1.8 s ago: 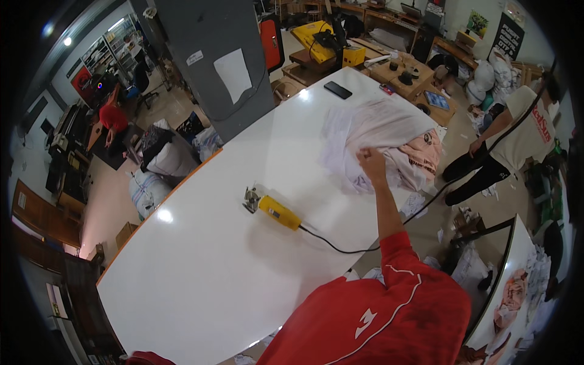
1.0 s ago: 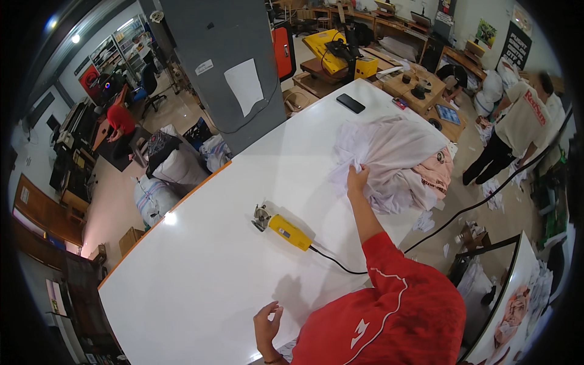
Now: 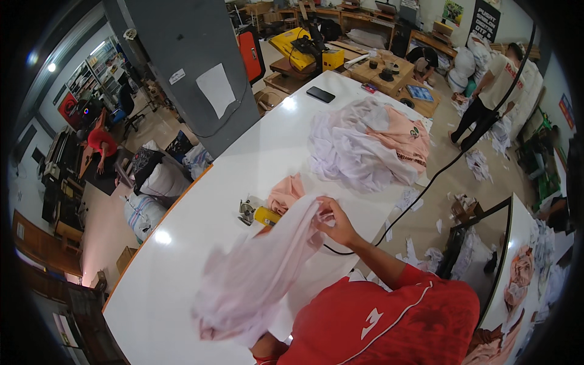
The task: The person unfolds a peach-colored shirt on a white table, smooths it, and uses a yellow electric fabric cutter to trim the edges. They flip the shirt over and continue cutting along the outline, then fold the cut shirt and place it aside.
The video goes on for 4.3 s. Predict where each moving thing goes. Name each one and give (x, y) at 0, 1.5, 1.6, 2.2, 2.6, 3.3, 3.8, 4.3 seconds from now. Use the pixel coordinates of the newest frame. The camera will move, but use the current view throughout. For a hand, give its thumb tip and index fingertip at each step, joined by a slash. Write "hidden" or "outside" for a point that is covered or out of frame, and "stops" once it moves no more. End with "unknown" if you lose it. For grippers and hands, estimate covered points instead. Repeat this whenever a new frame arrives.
peach and white printed shirt fabric: (260, 269) (263, 289) (264, 294) (225, 329) (235, 325) (240, 314) (241, 270) (226, 255)
yellow electric fabric cutter: (263, 215) (263, 215) (263, 215) (263, 218) (285, 194) (316, 180) stops
left hand: (258, 291)/(251, 281) (296, 278)/(289, 269) (272, 283)/(271, 276) (173, 345)/(169, 334) (210, 329)/(203, 321) (258, 279)/(242, 263) (154, 315)/(144, 313) (118, 338)/(112, 331)
right hand: (314, 230)/(313, 208) (291, 267)/(288, 264) (286, 271)/(282, 265) (274, 226)/(277, 213) (297, 198)/(297, 185) (273, 280)/(257, 265) (304, 142)/(287, 136) (314, 78)/(308, 77)

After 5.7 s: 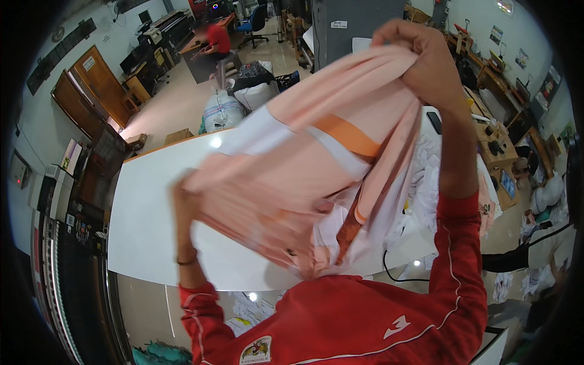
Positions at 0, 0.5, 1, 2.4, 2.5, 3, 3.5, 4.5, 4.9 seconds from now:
peach and white printed shirt fabric: (315, 169) (247, 138) (264, 155) (267, 181) (268, 184) (274, 205) (254, 141) (251, 207) (250, 206)
right hand: (383, 67)/(374, 57) (452, 107)/(444, 80) (475, 97)/(474, 81) (345, 214)/(347, 211) (351, 224)/(351, 219) (411, 129)/(402, 121) (427, 69)/(417, 55) (361, 241)/(356, 229) (355, 239)/(368, 218)

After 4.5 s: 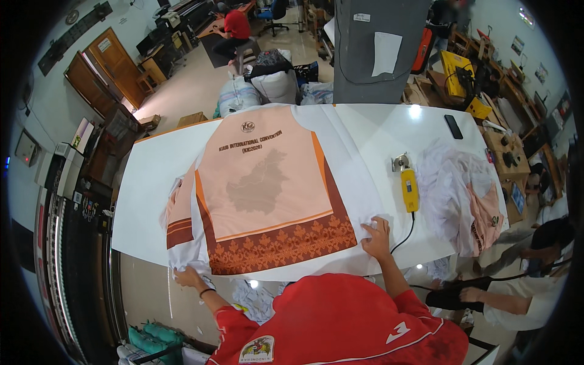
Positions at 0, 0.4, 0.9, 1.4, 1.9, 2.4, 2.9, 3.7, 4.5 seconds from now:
yellow electric fabric cutter: (408, 185) (408, 185) (408, 185) (405, 176) (406, 209) (399, 254) (376, 293) (372, 283) (367, 255)
left hand: (184, 267)/(174, 266) (266, 247)/(237, 235) (266, 265)/(230, 253) (280, 259)/(253, 240) (281, 258)/(255, 241) (282, 262)/(256, 245) (276, 257)/(256, 240) (275, 256)/(258, 242) (276, 259)/(259, 245)
right hand: (367, 238)/(364, 225) (362, 236)/(377, 216) (362, 250)/(379, 230) (400, 187)/(415, 184) (402, 212)/(407, 209) (392, 268)/(403, 258) (369, 306)/(383, 292) (365, 294)/(380, 285) (362, 267)/(375, 260)

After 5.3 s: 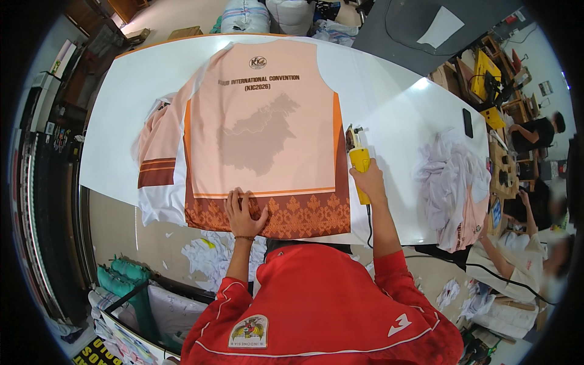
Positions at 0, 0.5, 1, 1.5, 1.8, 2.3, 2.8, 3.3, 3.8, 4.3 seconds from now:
peach and white printed shirt fabric: (254, 140) (254, 140) (254, 139) (261, 153) (264, 155) stops
yellow electric fabric cutter: (360, 159) (355, 120) (356, 96) (374, 176) (377, 189) (378, 185) (374, 184) (368, 177) (363, 165) (363, 142)
right hand: (351, 170)/(365, 166) (346, 128)/(361, 126) (350, 104)/(363, 101) (369, 185)/(380, 182) (374, 204)/(386, 194) (377, 201)/(387, 186) (373, 199)/(384, 184) (364, 191)/(377, 181) (355, 174)/(369, 170) (354, 148)/(369, 151)

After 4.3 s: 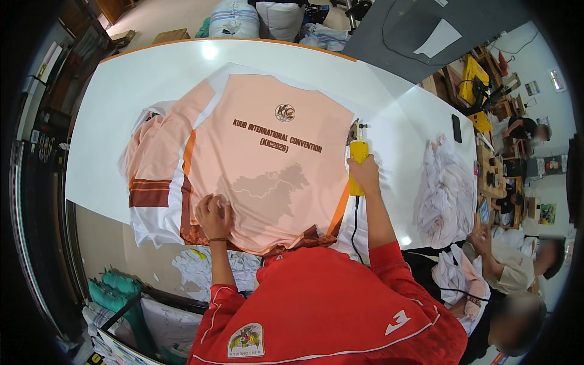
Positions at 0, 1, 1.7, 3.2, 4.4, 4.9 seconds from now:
peach and white printed shirt fabric: (261, 171) (256, 169) (256, 179) (253, 182) (243, 184) (242, 184)
yellow electric fabric cutter: (359, 153) (374, 138) (379, 239) (370, 171) (365, 153) (362, 152)
left hand: (227, 205)/(219, 197) (253, 191)/(241, 179) (305, 251)/(306, 235) (316, 214)/(308, 188) (317, 227)/(311, 202) unknown
right hand: (349, 160)/(364, 162) (368, 142)/(374, 144) (373, 249)/(383, 241) (371, 186)/(381, 171) (371, 166)/(371, 147) (369, 165)/(368, 147)

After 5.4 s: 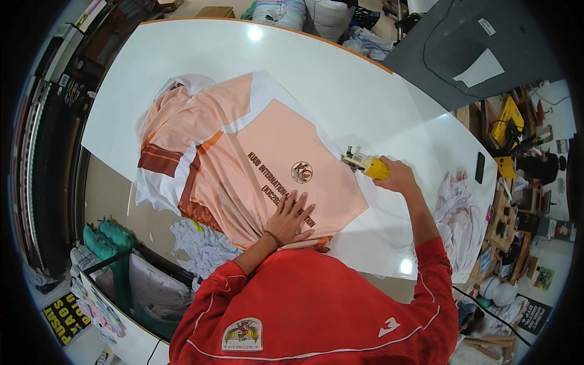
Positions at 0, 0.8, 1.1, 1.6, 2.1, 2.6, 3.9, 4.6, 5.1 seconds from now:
peach and white printed shirt fabric: (250, 172) (250, 170) (249, 169) (247, 168) (242, 177) (242, 177) (240, 169) (245, 159) (240, 168)
yellow electric fabric cutter: (373, 167) (349, 153) (342, 147) (333, 132) (354, 170) (342, 166) (331, 141) (413, 179) (423, 181)
left hand: (312, 230)/(313, 204) (313, 230)/(314, 205) (314, 230)/(314, 206) (314, 205)/(308, 179) (309, 229)/(305, 202) (308, 224)/(304, 199) (300, 215)/(295, 190) (351, 174)/(347, 152) (283, 232)/(286, 227)
right hand: (377, 182)/(380, 162) (351, 170)/(360, 147) (342, 164)/(357, 144) (329, 146)/(347, 137) (355, 187)/(368, 168) (344, 183)/(356, 164) (329, 152)/(338, 142) (412, 177)/(411, 183) (387, 179)/(397, 177)

